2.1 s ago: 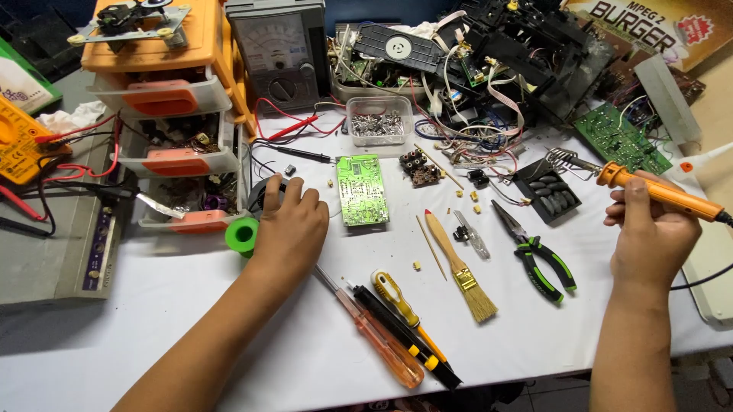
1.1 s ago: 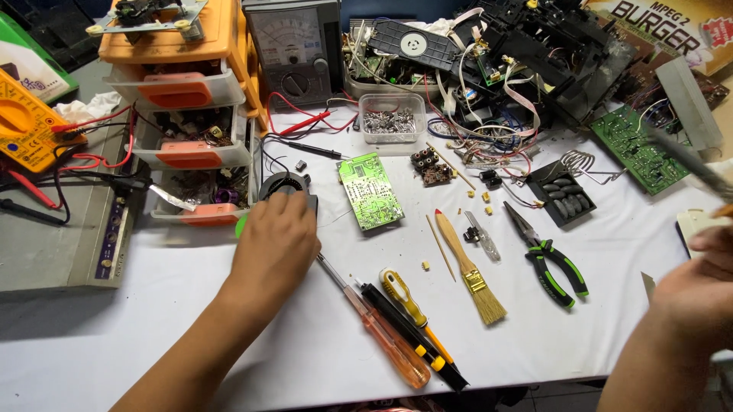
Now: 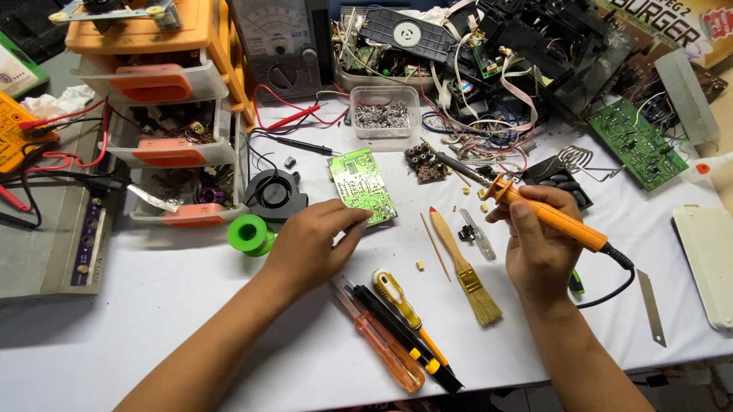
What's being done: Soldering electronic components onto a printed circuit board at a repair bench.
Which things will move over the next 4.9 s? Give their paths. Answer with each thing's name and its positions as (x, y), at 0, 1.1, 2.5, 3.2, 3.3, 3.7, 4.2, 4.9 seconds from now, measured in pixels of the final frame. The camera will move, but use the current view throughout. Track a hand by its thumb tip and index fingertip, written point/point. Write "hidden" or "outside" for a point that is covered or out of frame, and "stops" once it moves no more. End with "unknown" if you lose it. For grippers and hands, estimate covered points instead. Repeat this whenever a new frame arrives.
orange soldering iron: (534, 208) (506, 234) (488, 245) stops
left hand: (360, 224)/(367, 218) (361, 228)/(355, 232) (364, 230)/(360, 230) stops
right hand: (520, 205)/(522, 190) (495, 228)/(497, 226) (475, 243)/(477, 237) (472, 245)/(476, 239) stops

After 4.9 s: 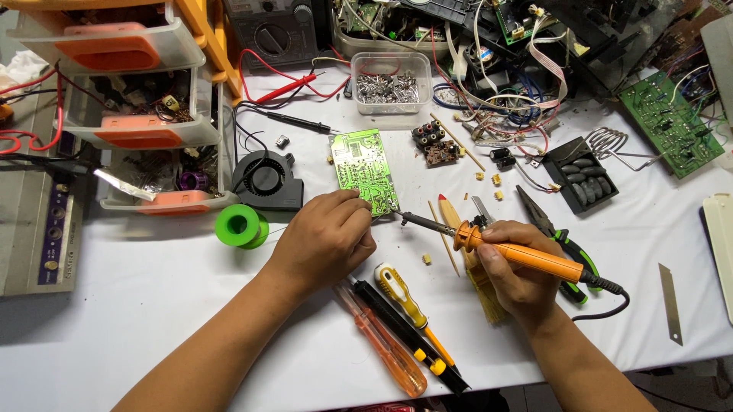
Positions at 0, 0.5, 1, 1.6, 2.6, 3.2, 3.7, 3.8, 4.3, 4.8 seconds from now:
orange soldering iron: (503, 248) (507, 253) (495, 266) (491, 268) (486, 276) (485, 276) (486, 276) (486, 276) (483, 278) (494, 280)
right hand: (486, 245)/(489, 238) (488, 248)/(493, 243) (472, 258)/(482, 253) (467, 261)/(475, 256) (460, 266)/(467, 262) (460, 266)/(466, 261) (460, 265)/(466, 260) (460, 266)/(465, 261) (460, 266)/(465, 262) (470, 270)/(477, 263)

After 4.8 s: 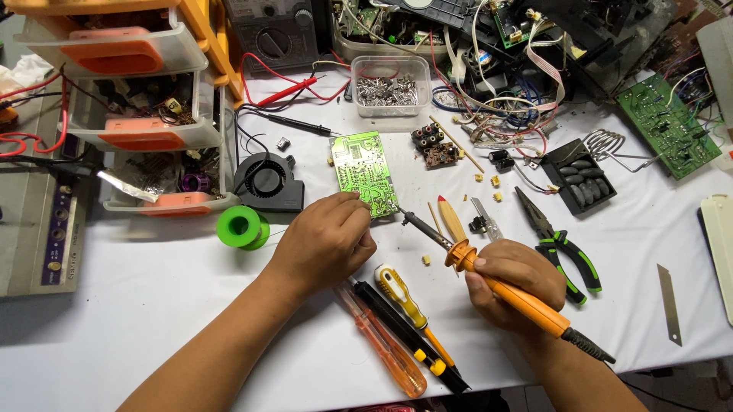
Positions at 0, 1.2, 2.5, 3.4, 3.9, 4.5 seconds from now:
orange soldering iron: (493, 280) outside (691, 179) stops
thin wooden stick: (441, 235) (441, 235) (441, 235) (429, 207) (425, 191) (419, 199)
thin solder wire strand: (278, 231) (251, 168) hidden hidden (266, 175) (266, 175)
left hand: (360, 227)/(362, 224) (236, 174)/(232, 175) (330, 222)/(341, 183) (354, 214)/(360, 181) (373, 214)/(376, 171) (374, 210)/(378, 176)
right hand: (468, 270)/(475, 264) outside (580, 240)/(578, 235) (437, 225)/(448, 232) (412, 197)/(407, 185) (397, 201)/(396, 193)

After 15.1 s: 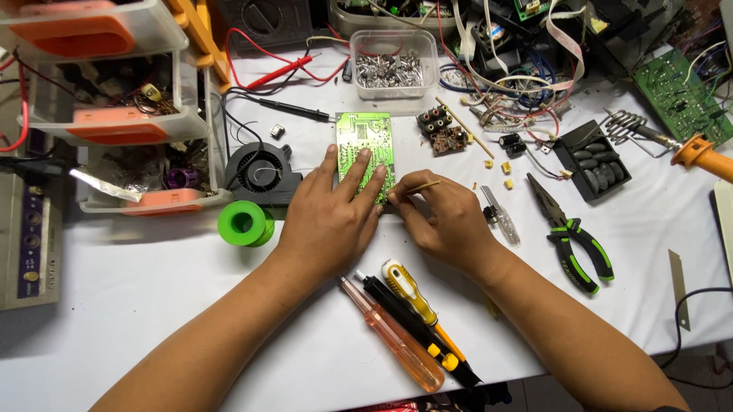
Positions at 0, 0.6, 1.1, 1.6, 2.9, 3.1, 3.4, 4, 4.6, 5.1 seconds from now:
small green circuit board: (365, 159) (365, 159) (365, 159) (365, 159) (369, 142) (369, 139) (373, 139) (378, 140) (376, 153) (375, 158)
thin wooden stick: (416, 189) (418, 189) (419, 188) (418, 187) (432, 155) (441, 161) (446, 166) (449, 166) (436, 162) hidden
left hand: (379, 204)/(384, 170) (379, 204)/(384, 170) (379, 204)/(384, 170) (379, 205)/(384, 170) (375, 201)/(395, 159) (379, 198)/(377, 153) (387, 202)/(388, 175) (393, 201)/(393, 198) (387, 202)/(376, 200) (385, 207)/(376, 199)
right hand: (401, 200)/(398, 197) (402, 199)/(401, 196) (402, 200)/(401, 199) (401, 199)/(399, 198) (414, 189)/(398, 172) (419, 191)/(406, 167) (423, 195)/(413, 170) (427, 194)/(416, 169) (416, 184)/(407, 173) (474, 215)/(466, 174)

